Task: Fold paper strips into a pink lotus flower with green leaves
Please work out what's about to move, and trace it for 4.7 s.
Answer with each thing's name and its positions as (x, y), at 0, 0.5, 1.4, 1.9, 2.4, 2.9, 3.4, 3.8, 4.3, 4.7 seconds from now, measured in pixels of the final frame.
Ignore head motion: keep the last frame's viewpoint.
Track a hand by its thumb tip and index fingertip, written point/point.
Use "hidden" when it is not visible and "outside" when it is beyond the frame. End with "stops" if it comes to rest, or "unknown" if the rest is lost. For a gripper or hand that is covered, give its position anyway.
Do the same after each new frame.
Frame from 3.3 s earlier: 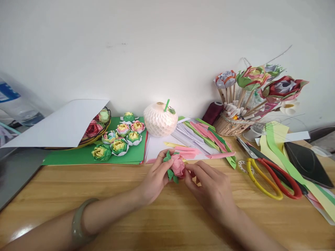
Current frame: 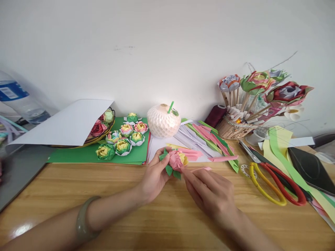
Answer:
left hand: (171, 153)/(171, 150) (176, 159)/(177, 153) (173, 154)/(173, 150) (171, 151)/(180, 149) (185, 175)/(175, 144) (186, 172)/(170, 144) (189, 185)/(175, 145) (185, 179)/(176, 146) (188, 181)/(175, 146) (185, 175)/(177, 148)
right hand: (188, 178)/(181, 170) (185, 170)/(186, 176) (191, 178)/(181, 172) (193, 169)/(188, 164) (193, 169)/(191, 171) (189, 172)/(189, 179) (192, 167)/(192, 177) (193, 172)/(188, 178) (192, 172)/(188, 175) (188, 171)/(183, 178)

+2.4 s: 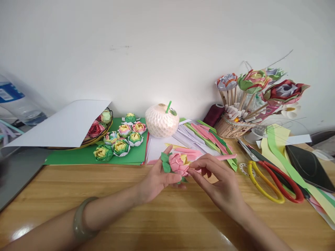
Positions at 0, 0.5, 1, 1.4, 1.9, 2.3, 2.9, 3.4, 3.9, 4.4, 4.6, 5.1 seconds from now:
left hand: (183, 175)/(173, 144) (184, 172)/(168, 144) (187, 184)/(173, 144) (183, 179)/(174, 146) (187, 181)/(173, 146) (183, 175)/(175, 148) (183, 175)/(179, 152) (184, 180)/(180, 152) (185, 183)/(178, 151) (184, 183)/(176, 153) (184, 183)/(177, 153) (186, 176)/(171, 152)
right hand: (191, 169)/(189, 170) (187, 172)/(188, 178) (190, 167)/(190, 177) (191, 172)/(186, 178) (190, 171)/(187, 175) (186, 171)/(181, 178) (187, 170)/(183, 177) (186, 173)/(182, 178) (189, 170)/(185, 176) (185, 174)/(185, 180) (184, 175)/(184, 179) (193, 172)/(182, 163)

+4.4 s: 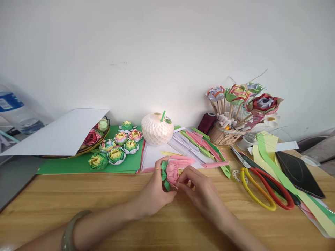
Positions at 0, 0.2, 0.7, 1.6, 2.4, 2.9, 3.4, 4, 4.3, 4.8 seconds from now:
left hand: (177, 191)/(170, 160) (177, 190)/(171, 160) (178, 184)/(165, 159) (170, 176)/(177, 171) (176, 178)/(172, 153) (175, 182)/(173, 156) (174, 185)/(171, 156) (172, 181)/(168, 153) (173, 185)/(170, 154) (173, 184)/(169, 153)
right hand: (178, 182)/(178, 187) (177, 182)/(178, 187) (186, 179)/(174, 170) (182, 178)/(177, 181) (181, 174)/(179, 181) (184, 177)/(182, 181) (184, 176)/(181, 181) (175, 177)/(176, 184) stops

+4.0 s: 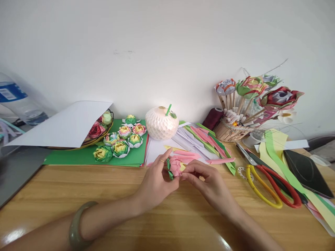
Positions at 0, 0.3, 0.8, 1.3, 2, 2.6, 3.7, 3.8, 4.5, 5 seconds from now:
left hand: (176, 176)/(173, 149) (178, 180)/(175, 149) (178, 179)/(174, 148) (180, 177)/(175, 151) (182, 176)/(173, 150) (180, 171)/(173, 150) (177, 175)/(178, 152) (182, 185)/(177, 149) (182, 188)/(170, 143) (182, 180)/(178, 149)
right hand: (181, 172)/(182, 179) (180, 176)/(182, 179) (180, 175)/(181, 179) (187, 172)/(183, 172) (185, 173)/(182, 171) (185, 182)/(174, 174) (189, 172)/(186, 175) (189, 171)/(187, 176) (186, 172)/(181, 178) (183, 171)/(185, 180)

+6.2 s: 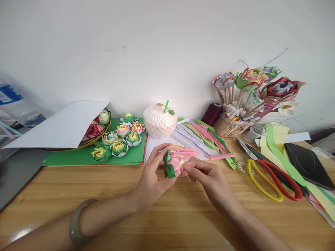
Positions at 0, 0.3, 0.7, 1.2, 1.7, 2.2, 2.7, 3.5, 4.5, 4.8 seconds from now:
pink paper lotus flower with green leaves: (174, 164) (174, 165) (175, 166) (176, 167) (175, 166) (174, 167) (175, 170) (175, 168) (176, 165) (173, 173)
left hand: (177, 172)/(175, 146) (177, 173)/(175, 147) (179, 174)/(176, 147) (179, 176)/(177, 146) (180, 175)/(177, 145) (181, 177)/(178, 146) (182, 182)/(180, 149) (181, 177)/(178, 146) (173, 161)/(175, 146) (175, 158)/(180, 151)
right hand: (185, 166)/(185, 177) (183, 167)/(184, 177) (182, 168)/(184, 178) (181, 170)/(183, 178) (180, 171)/(180, 177) (178, 171)/(181, 180) (178, 175)/(180, 180) (180, 171)/(179, 180) (190, 164)/(185, 167) (185, 170)/(183, 170)

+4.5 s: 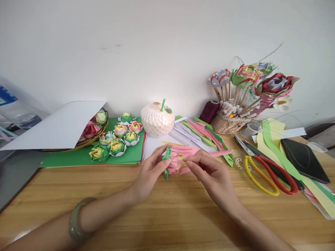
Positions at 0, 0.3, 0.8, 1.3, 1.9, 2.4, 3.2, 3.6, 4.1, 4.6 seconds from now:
pink paper lotus flower with green leaves: (173, 163) (171, 170) (175, 181) (170, 164) (172, 163) (172, 162) (174, 162) (172, 160) (175, 164) (175, 165)
left hand: (170, 158)/(173, 144) (172, 156)/(178, 149) (177, 164)/(183, 175) (166, 155)/(175, 147) (169, 160)/(175, 145) (172, 168)/(171, 146) (173, 169)/(171, 146) (171, 163)/(171, 146) (174, 167)/(175, 148) (174, 168)/(176, 148)
right hand: (187, 161)/(182, 164) (182, 168)/(181, 168) (182, 163)/(183, 172) (178, 168)/(176, 173) (180, 168)/(178, 175) (184, 167)/(178, 171) (182, 163)/(183, 171) (186, 157)/(187, 172) (180, 168)/(182, 175) (186, 159)/(196, 177)

